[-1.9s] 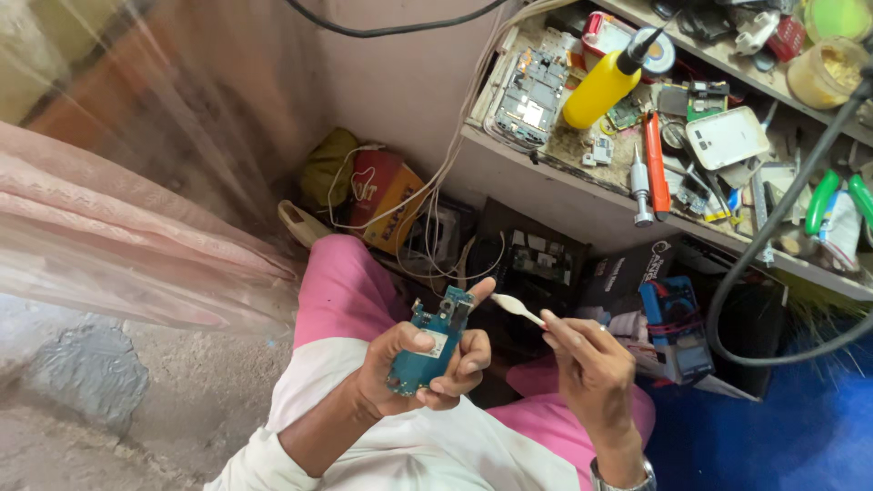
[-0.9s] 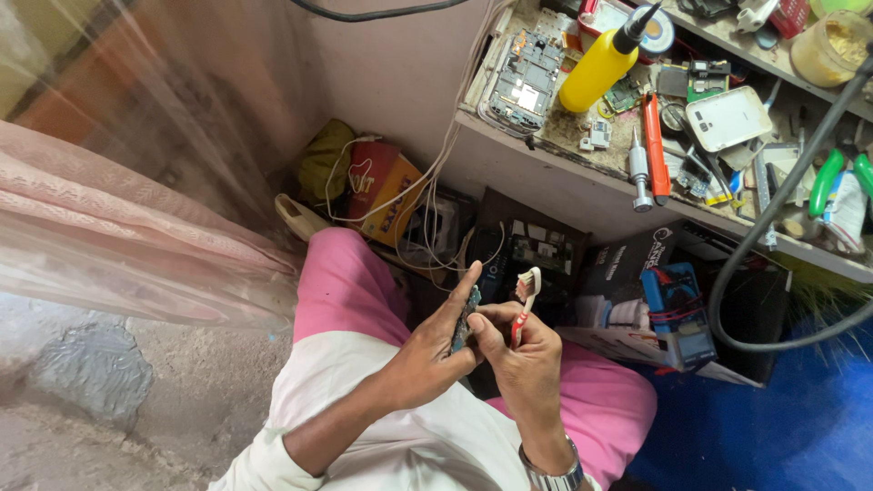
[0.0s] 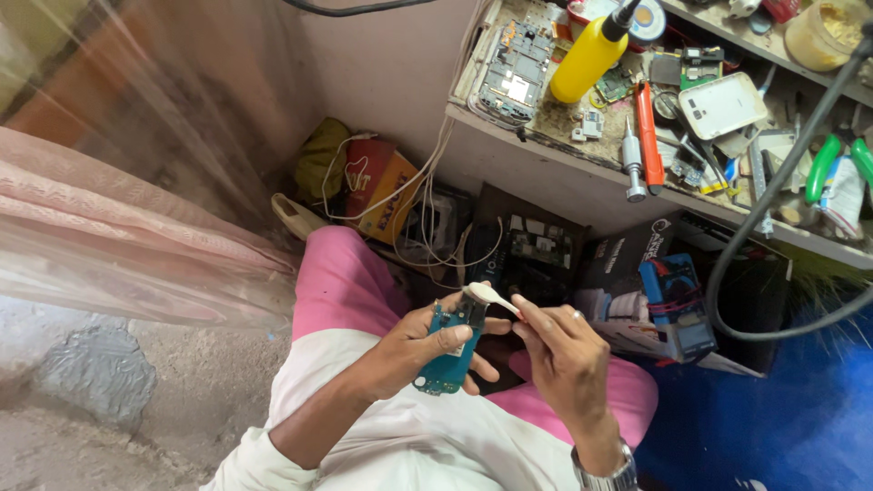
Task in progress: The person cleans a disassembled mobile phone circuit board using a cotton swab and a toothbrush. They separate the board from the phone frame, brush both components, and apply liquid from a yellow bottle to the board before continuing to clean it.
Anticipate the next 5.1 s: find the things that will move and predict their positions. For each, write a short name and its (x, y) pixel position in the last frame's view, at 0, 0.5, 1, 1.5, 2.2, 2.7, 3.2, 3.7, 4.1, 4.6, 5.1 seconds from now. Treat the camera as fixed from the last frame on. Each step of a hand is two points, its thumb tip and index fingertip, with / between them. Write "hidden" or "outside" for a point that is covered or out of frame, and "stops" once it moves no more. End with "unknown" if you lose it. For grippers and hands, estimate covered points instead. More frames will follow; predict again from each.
teal phone circuit board: (450, 346) (436, 349) (435, 348) (444, 342) (440, 328) (435, 326) (441, 331) (429, 330) (428, 328) (422, 321) (447, 300)
red and white toothbrush: (532, 323) (543, 323) (557, 322) (533, 325) (506, 345) (486, 332) (495, 327) (480, 361) (488, 323) (507, 351) (503, 358)
left hand: (463, 326)/(487, 294) (450, 332)/(477, 290) (448, 332)/(480, 288) (451, 323)/(480, 288) (448, 311)/(458, 265) (445, 313)/(457, 265) (448, 313)/(460, 264) (438, 307)/(457, 259) (433, 308)/(455, 260) (426, 298)/(450, 255) (440, 271)/(457, 232)
right hand: (519, 323)/(523, 298) (532, 319)/(532, 293) (539, 317)/(544, 294) (520, 327)/(525, 300) (498, 353)/(507, 319) (486, 354)/(496, 315) (491, 352)/(499, 314) (483, 371)/(489, 331) (485, 348)/(495, 308) (504, 370)/(512, 336) (480, 361)/(469, 361)

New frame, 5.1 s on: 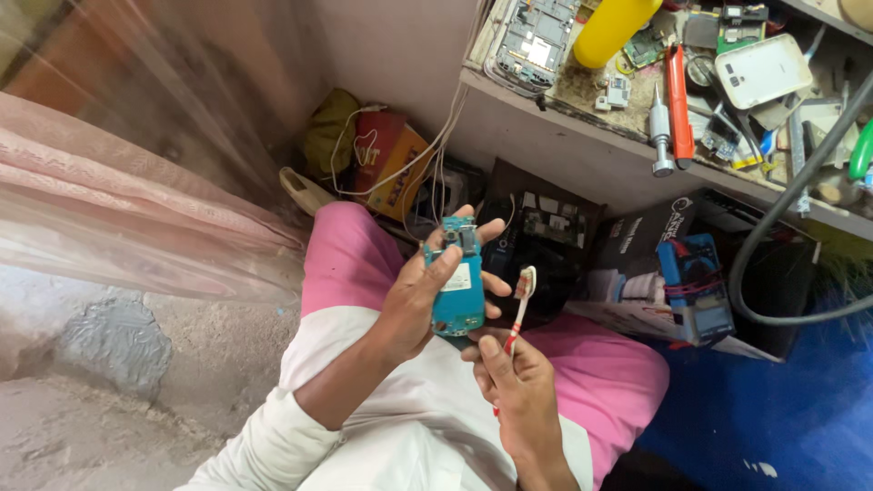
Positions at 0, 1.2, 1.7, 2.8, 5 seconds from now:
teal phone circuit board: (457, 280) (490, 277) (487, 277) (467, 297) hidden
red and white toothbrush: (513, 340) (536, 332) (534, 333) (494, 344) (673, 93)
left hand: (450, 250)/(468, 209) (467, 326)/(467, 319) (464, 316)/(466, 319) (456, 271)/(455, 267) unknown
right hand: (489, 342)/(477, 342) (505, 327)/(494, 326) (504, 328)/(492, 327) (476, 345)/(462, 356) unknown

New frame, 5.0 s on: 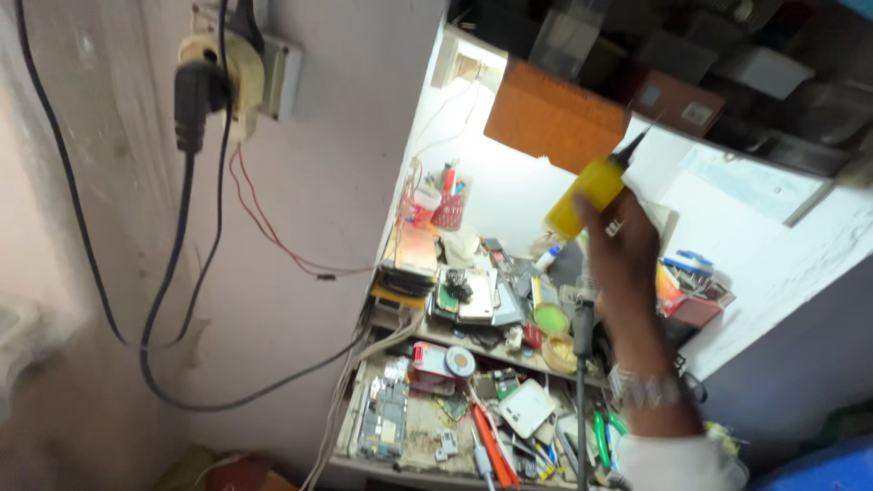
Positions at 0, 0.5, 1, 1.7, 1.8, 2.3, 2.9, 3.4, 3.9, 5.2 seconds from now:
yellow bottle with black nozzle: (587, 196) (644, 61) hidden hidden hidden hidden hidden hidden hidden hidden
orange utility knife: (491, 447) (491, 447) (491, 447) (481, 399) (485, 401) (523, 435) outside outside outside outside
right hand: (581, 200)/(589, 187) (633, 55)/(662, 41) (556, 229)/(569, 228) (478, 417)/(503, 422) (482, 413)/(507, 423) (543, 424)/(536, 428) outside outside outside outside

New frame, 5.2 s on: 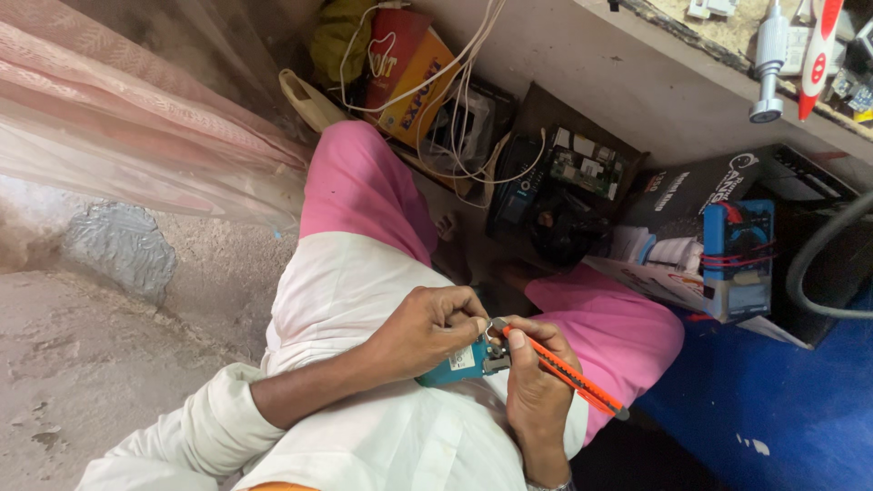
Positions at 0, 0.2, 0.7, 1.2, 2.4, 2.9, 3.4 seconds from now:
orange utility knife: (563, 371) (564, 373) (556, 393) (560, 394) (554, 394) stops
right hand: (518, 334)/(516, 324) (517, 334)/(515, 324) (500, 347)/(506, 334) stops

